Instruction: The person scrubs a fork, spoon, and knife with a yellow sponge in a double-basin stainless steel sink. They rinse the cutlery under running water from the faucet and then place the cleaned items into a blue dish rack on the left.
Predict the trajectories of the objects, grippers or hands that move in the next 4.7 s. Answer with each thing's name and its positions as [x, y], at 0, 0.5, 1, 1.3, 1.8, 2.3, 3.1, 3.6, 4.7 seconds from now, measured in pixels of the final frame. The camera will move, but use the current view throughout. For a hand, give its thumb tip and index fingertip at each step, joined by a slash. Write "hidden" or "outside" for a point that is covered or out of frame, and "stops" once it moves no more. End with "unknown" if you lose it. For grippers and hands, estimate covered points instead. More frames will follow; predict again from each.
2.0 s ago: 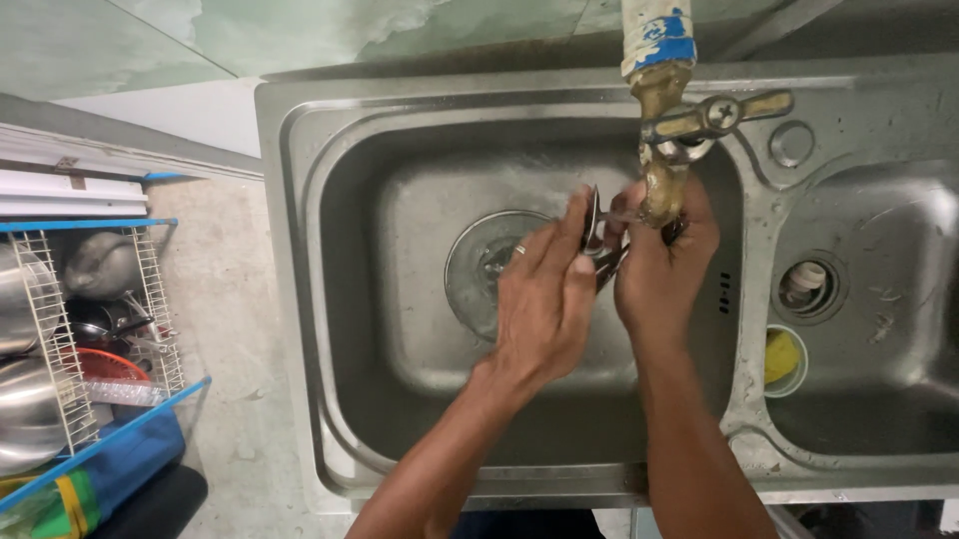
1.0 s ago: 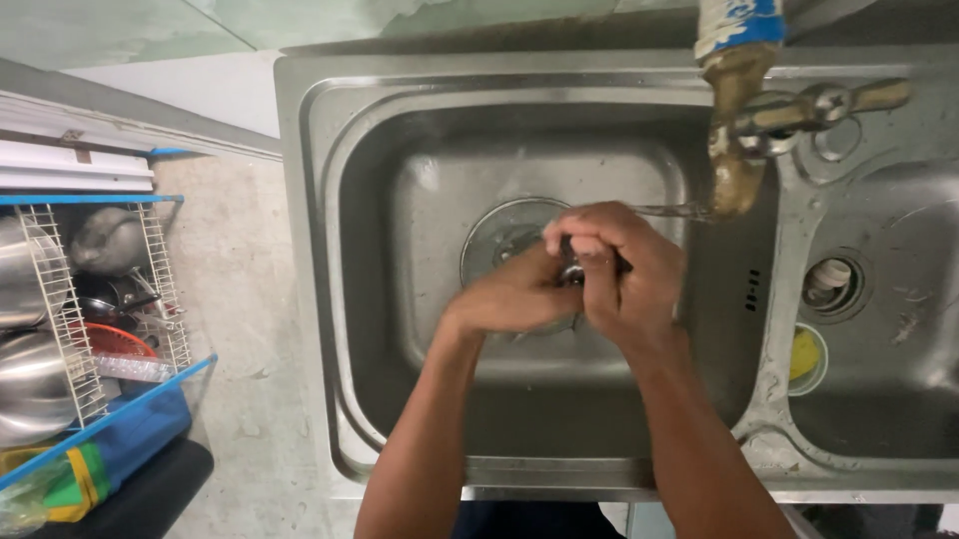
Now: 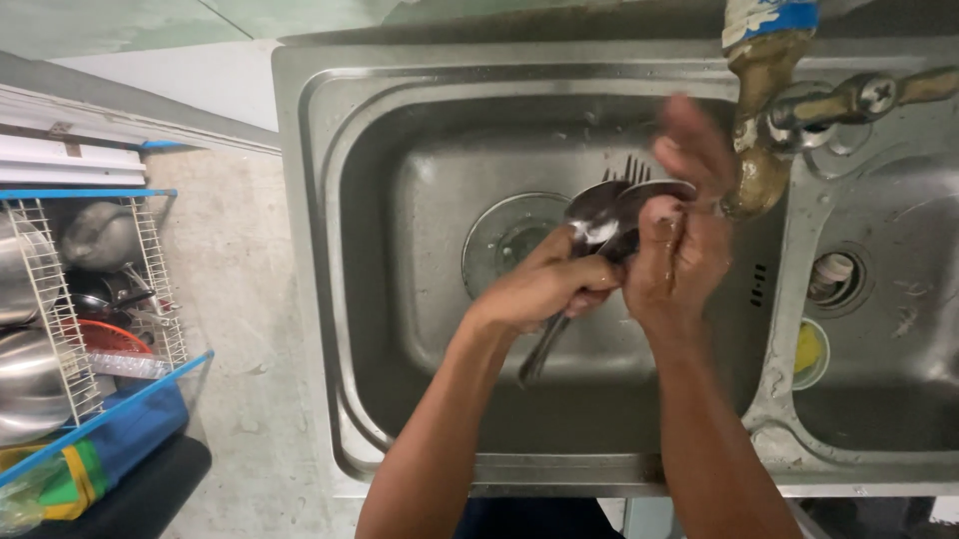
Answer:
bunch of metal spoons and forks: [602, 232] [595, 232] [587, 228] [592, 219] [593, 224] [596, 212] [582, 213] [579, 216] [591, 229]
left hand: [618, 281]/[614, 276] [585, 272]/[584, 214] [583, 245]/[585, 184] [596, 230]/[604, 188] [590, 212]/[613, 192] [604, 200]/[606, 148] [571, 208]/[596, 174] [583, 207]/[591, 172] [580, 193]/[578, 178]
right hand: [663, 202]/[662, 162] [709, 191]/[790, 165] [648, 196]/[655, 154] [697, 173]/[661, 178] [671, 169]/[652, 165] [637, 170]/[702, 152] [642, 176]/[646, 151] [637, 190]/[651, 160] [703, 178]/[683, 177]

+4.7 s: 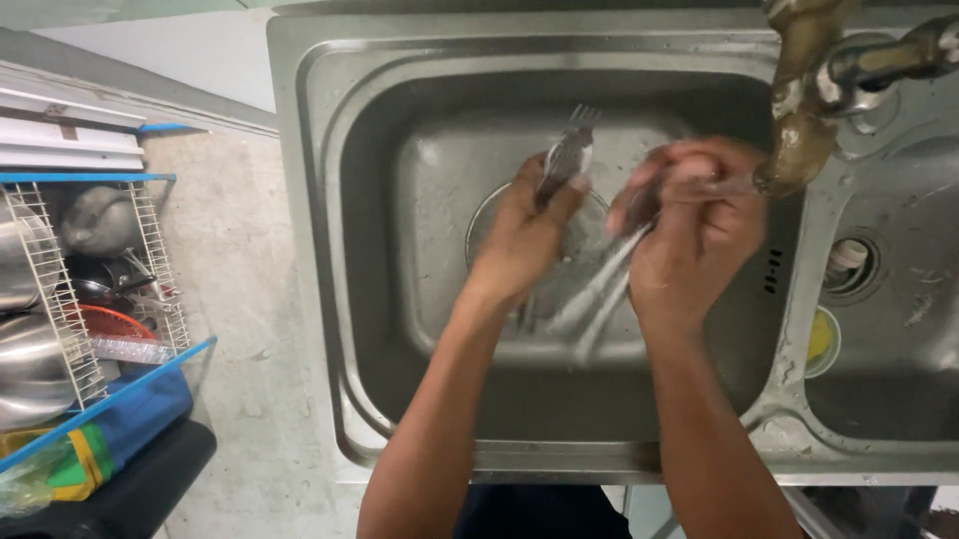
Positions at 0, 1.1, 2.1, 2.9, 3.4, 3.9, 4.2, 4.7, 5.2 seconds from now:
left hand: [580, 181]/[579, 166] [601, 183]/[598, 147] [590, 195]/[604, 165] [601, 197]/[599, 177] [575, 186]/[585, 186] [593, 187]/[600, 171] [593, 190]/[591, 165] [591, 195]/[604, 181] [592, 187]/[595, 168]
right hand: [705, 162]/[685, 162] [631, 152]/[649, 158] [649, 179]/[628, 177] [603, 165]/[634, 150] [638, 159]/[620, 163] [640, 158]/[633, 172] [648, 169]/[622, 203] [617, 170]/[615, 173] [662, 193]/[620, 213]

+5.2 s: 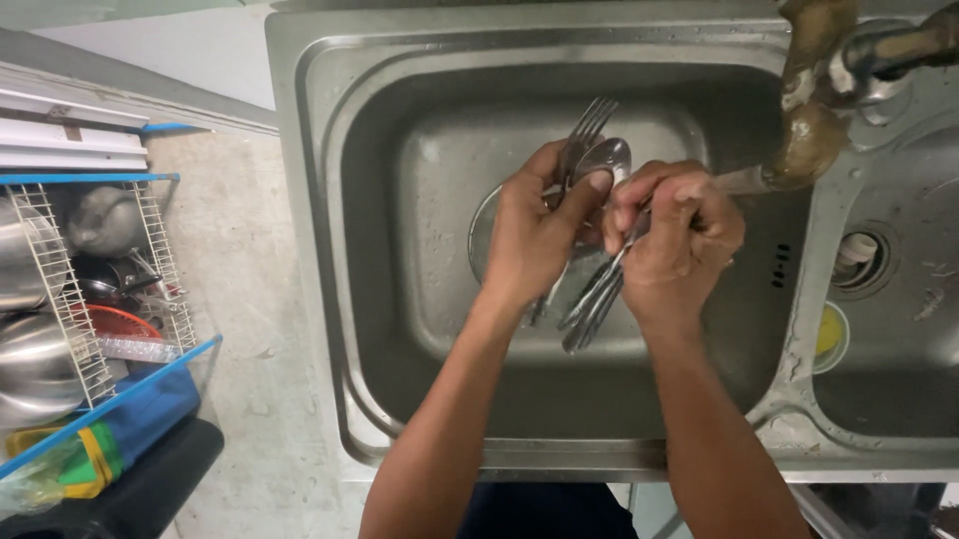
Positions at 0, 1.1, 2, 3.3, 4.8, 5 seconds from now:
bunch of metal spoons and forks: [602, 217] [612, 218] [617, 233] [619, 224] [606, 218] [602, 228]
left hand: [599, 174]/[603, 153] [596, 181]/[619, 217] [603, 218]/[640, 234] [608, 201]/[604, 230] [600, 254]/[598, 244] [616, 270]/[616, 238]
right hand: [673, 180]/[629, 201] [623, 164]/[622, 127] [658, 185]/[646, 153] [634, 181]/[633, 183] [612, 170]/[604, 157] [594, 166]/[596, 156]

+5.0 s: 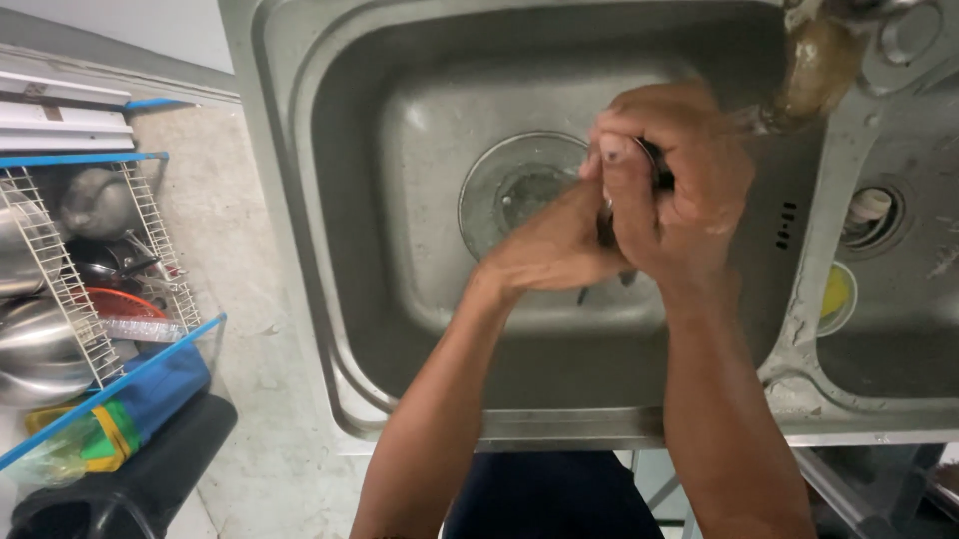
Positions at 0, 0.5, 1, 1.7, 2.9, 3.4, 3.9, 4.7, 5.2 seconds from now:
bunch of metal spoons and forks: [622, 202] [580, 144] [548, 92] [582, 189] [574, 227] [581, 185] [606, 148] [591, 172] [613, 159]
brass faucet T-handle: [564, 55] [564, 55] [564, 55] [564, 55] [564, 55] [564, 55] [649, 67] [708, 52] [726, 62]
left hand: [636, 246]/[637, 211] [637, 147]/[648, 149] [617, 46]/[619, 11] [604, 190]/[594, 184] [582, 174]/[573, 141] [629, 174]/[637, 159] [625, 138]/[616, 136] [584, 195]/[587, 153] [598, 178]/[604, 162]
right hand: [617, 133]/[620, 121] [664, 203]/[660, 66] [669, 88]/[638, 136] [590, 126]/[611, 83] [530, 208]/[555, 134] [615, 181]/[591, 191] [638, 102]/outside [661, 70]/[724, 44] [671, 119]/[675, 14]

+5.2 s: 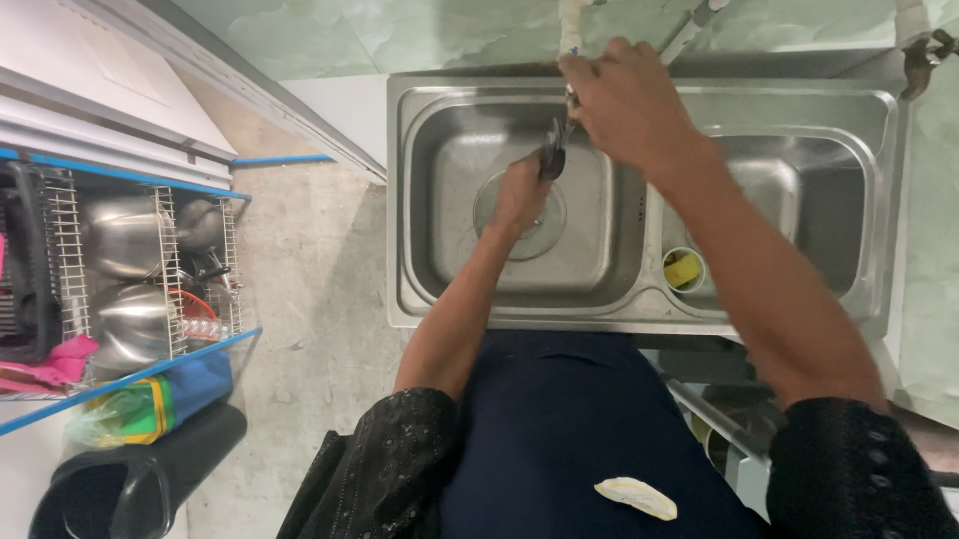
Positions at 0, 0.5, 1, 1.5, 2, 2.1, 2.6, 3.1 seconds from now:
bunch of metal spoons and forks: [551, 156] [553, 138] [521, 169] [520, 196] [519, 211] [511, 214] [479, 234] [376, 345]
brass faucet T-handle: [575, 75] [573, 79] [575, 96] [575, 96] [575, 96] [575, 96] [575, 96] hidden
left hand: [542, 168]/[546, 158] [577, 125]/[586, 129] [544, 165]/[553, 169] [534, 195]/[547, 175] [529, 214]/[541, 221] [526, 218]/[538, 213] [492, 235]/[506, 228] [387, 358]/[401, 367]
right hand: [572, 115]/[570, 63] [600, 92]/[561, 71] [553, 110]/[590, 81] [563, 216]/[540, 224] [543, 201]/[551, 174] [536, 203]/[541, 178] [529, 200]/[520, 205] [424, 308]/[411, 294]

